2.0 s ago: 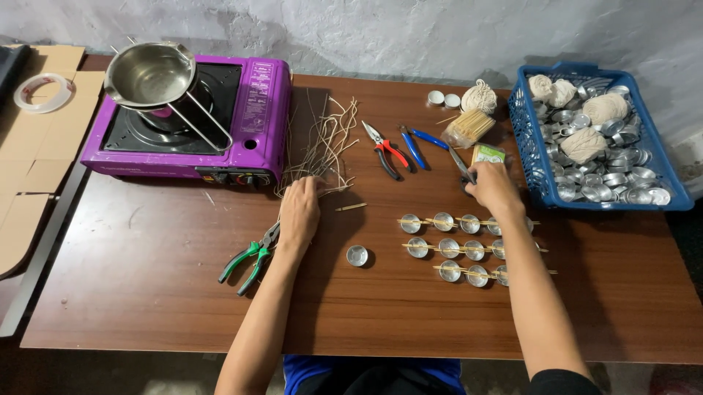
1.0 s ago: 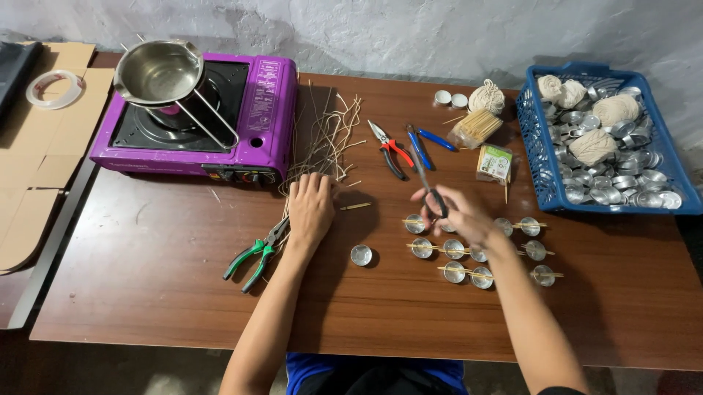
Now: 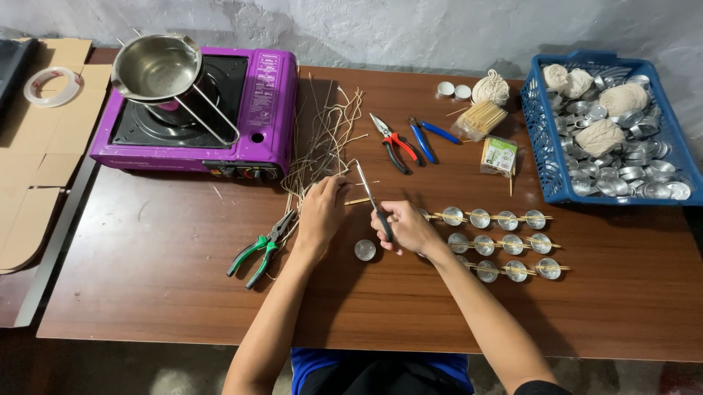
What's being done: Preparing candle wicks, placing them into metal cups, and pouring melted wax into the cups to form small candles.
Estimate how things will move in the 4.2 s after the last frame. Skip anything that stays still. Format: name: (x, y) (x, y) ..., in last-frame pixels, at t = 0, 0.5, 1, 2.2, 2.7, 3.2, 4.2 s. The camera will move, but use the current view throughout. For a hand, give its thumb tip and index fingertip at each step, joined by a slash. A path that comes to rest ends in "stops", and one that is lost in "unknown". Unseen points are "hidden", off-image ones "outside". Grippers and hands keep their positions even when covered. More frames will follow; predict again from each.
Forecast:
black-handled scissors: (375, 205) (375, 205) (482, 153) (480, 171) stops
short piece of wick: (357, 184) (350, 181) (343, 186) (339, 185) (339, 181) (370, 200) (378, 201)
wooden toothpick wick holder: (358, 201) (358, 201) (358, 201) (358, 201) (371, 199) (401, 197) (393, 205)
left hand: (350, 186)/(348, 184) (343, 182)/(341, 180) (335, 191)/(332, 184) (334, 180)/(338, 175) (344, 182)/(343, 179) (373, 200)/(370, 198) (385, 204)/(380, 201)
right hand: (366, 223)/(372, 226) (367, 220)/(372, 223) (483, 174)/(486, 162) (374, 208)/(366, 192) (376, 208)/(374, 199) (391, 199)/(400, 194) (385, 207)/(393, 209)

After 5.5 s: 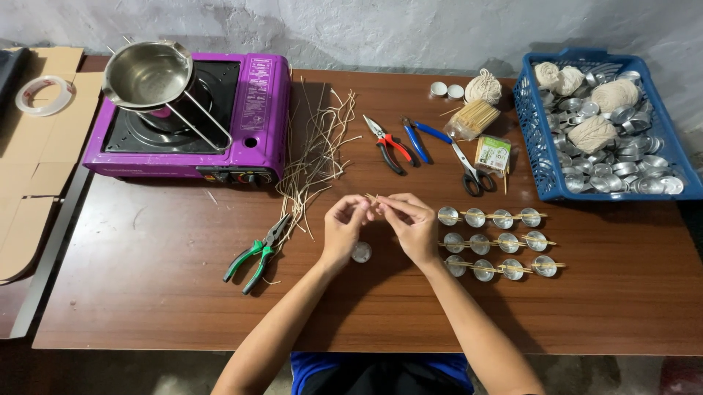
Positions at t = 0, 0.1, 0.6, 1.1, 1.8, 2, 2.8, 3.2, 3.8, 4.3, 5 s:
wooden toothpick wick holder: (379, 201) (381, 202) (381, 206) (381, 205) (378, 205) (377, 204) (371, 208) stops
left hand: (367, 200)/(370, 198) (370, 203)/(372, 196) (375, 205)/(374, 202) (382, 204)/(380, 201) (380, 208)/(380, 206) (376, 206)/(376, 206) (375, 208)/(375, 199) (377, 215)/(375, 209) (373, 210)/(372, 209) stops
right hand: (381, 206)/(377, 198) (382, 206)/(379, 197) (380, 210)/(379, 206) (382, 207)/(380, 203) (379, 210)/(375, 205) (380, 209)/(378, 203) (381, 214)/(378, 206) (379, 217)/(375, 211) stops

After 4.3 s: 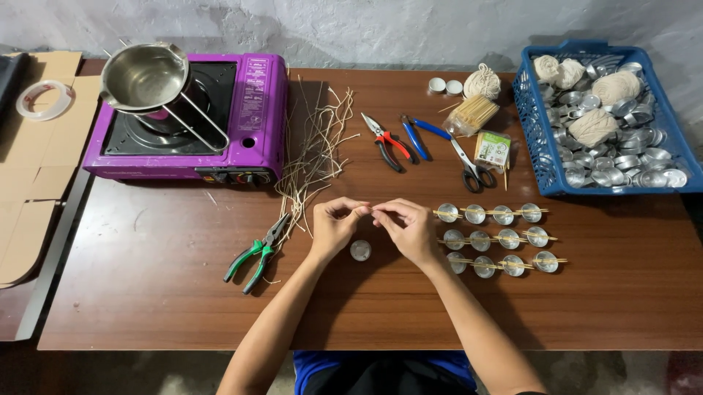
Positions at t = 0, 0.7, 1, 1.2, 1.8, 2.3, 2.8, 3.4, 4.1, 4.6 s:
short piece of wick: (370, 208) (373, 208) (373, 208) (373, 207) (372, 203) (374, 205) (362, 231) (362, 248) stops
wooden toothpick wick holder: (371, 208) (373, 208) (373, 208) (373, 207) (372, 202) (374, 205) (363, 231) (362, 248) stops
left hand: (372, 207)/(370, 205) (374, 207)/(370, 206) (373, 206)/(370, 206) (372, 206)/(369, 206) (372, 205)/(370, 203) (369, 211)/(367, 203) (349, 239)/(351, 229) (348, 254)/(346, 243) (345, 260)/(344, 246) (341, 268)/(337, 244)
right hand: (374, 212)/(371, 208) (373, 211)/(369, 210) (373, 208)/(369, 213) (374, 207)/(370, 212) (377, 209)/(373, 203) (379, 208)/(376, 206) (373, 233)/(369, 234) (375, 249)/(371, 251) (375, 250)/(370, 249) (361, 269)/(360, 238)

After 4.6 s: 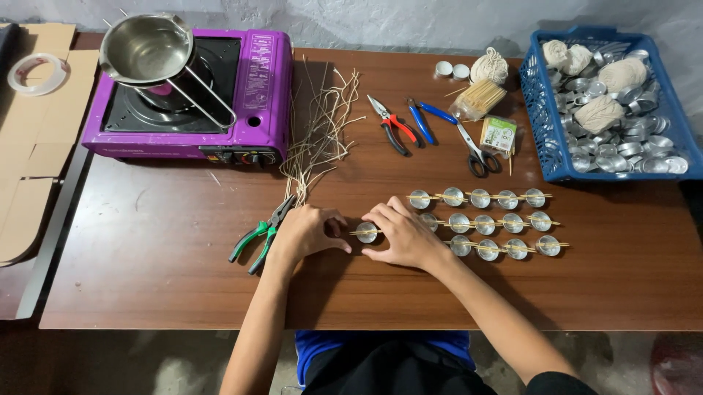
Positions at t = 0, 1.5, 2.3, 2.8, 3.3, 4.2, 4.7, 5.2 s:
short piece of wick: (366, 232) (429, 247) stops
wooden toothpick wick holder: (366, 232) (429, 247) stops
small metal candle cup: (366, 233) (430, 246) stops
green-handled pliers: (267, 229) (267, 229) (267, 229) (267, 229) (265, 232) (237, 228) stops
bunch of waxed wick strings: (320, 133) (320, 133) (320, 133) (320, 133) (320, 133) (318, 141) (315, 143) (313, 147)
blue-handled cutters: (426, 116) (426, 116) (426, 116) (426, 116) (426, 116) (426, 116) (426, 116) (413, 105)
left hand: (347, 250)/(343, 227) (368, 241)/(364, 232) (367, 240)/(363, 230) (317, 227)/(311, 206) (269, 247)/(251, 229) (309, 228)/(310, 210) (338, 195)/(336, 189) (367, 204)/(359, 199)
right hand: (367, 251)/(367, 221) (426, 261)/(431, 239) (427, 265)/(436, 238) (437, 230)/(436, 225) (396, 275)/(393, 271) (434, 253)/(431, 248) (414, 154)/(427, 125) (387, 134)/(400, 107)

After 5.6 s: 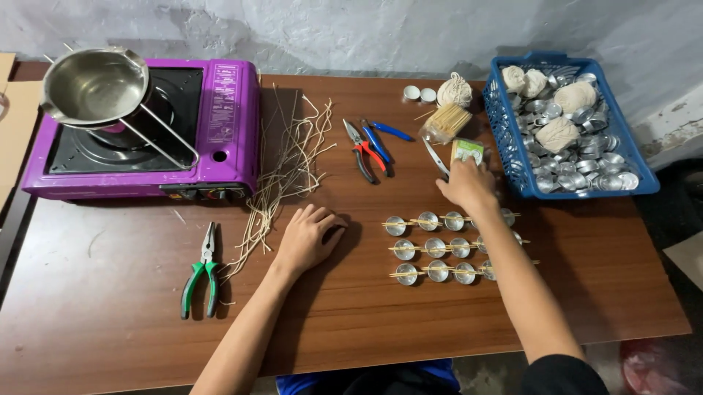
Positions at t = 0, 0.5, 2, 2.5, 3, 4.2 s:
black-handled scissors: (444, 169) (435, 167) (409, 146) (406, 141) (408, 153) (408, 153)
small metal candle cup with wick holder: (395, 226) (395, 226) (395, 226) (395, 226) (395, 225) (319, 218)
left hand: (342, 231)/(338, 227) (342, 232)/(336, 228) (345, 232)/(340, 228) (343, 231)/(338, 225) (333, 230)/(320, 223) (287, 203)/(290, 192)
right hand: (438, 187)/(455, 174) (431, 185)/(444, 172) (407, 165)/(411, 148) (399, 163)/(396, 144) (403, 236)/(393, 212) (334, 226)/(307, 214)

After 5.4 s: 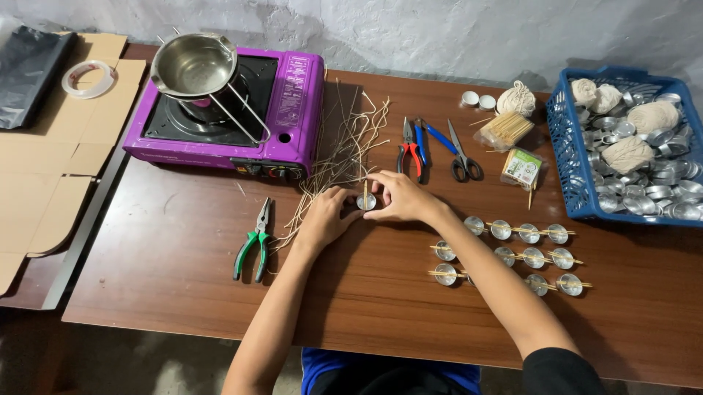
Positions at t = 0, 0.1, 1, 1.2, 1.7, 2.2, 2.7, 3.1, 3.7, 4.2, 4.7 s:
steel melting pot with long handle: (194, 66) (194, 66) (194, 66) (194, 66) (194, 66) (194, 66) (194, 66) (194, 66) (196, 68) (185, 38) (279, 42)
left hand: (360, 216)/(357, 195) (360, 214)/(357, 194) (358, 213)/(357, 193) (358, 212)/(357, 194) (358, 212)/(357, 195) (358, 211)/(354, 195) (320, 230)/(312, 225) (302, 245)/(293, 244) (300, 244)/(289, 243) (297, 237)/(283, 248) (298, 238)/(287, 248)
right hand: (368, 219)/(367, 179) (367, 218)/(364, 180) (369, 218)/(368, 183) (368, 219)/(368, 183) (367, 220)/(368, 181) (388, 219)/(391, 184) (351, 158)/(349, 146) (241, 111)/(250, 118) (216, 103)/(223, 114) (209, 86)/(224, 93) (310, 93)/(330, 102)

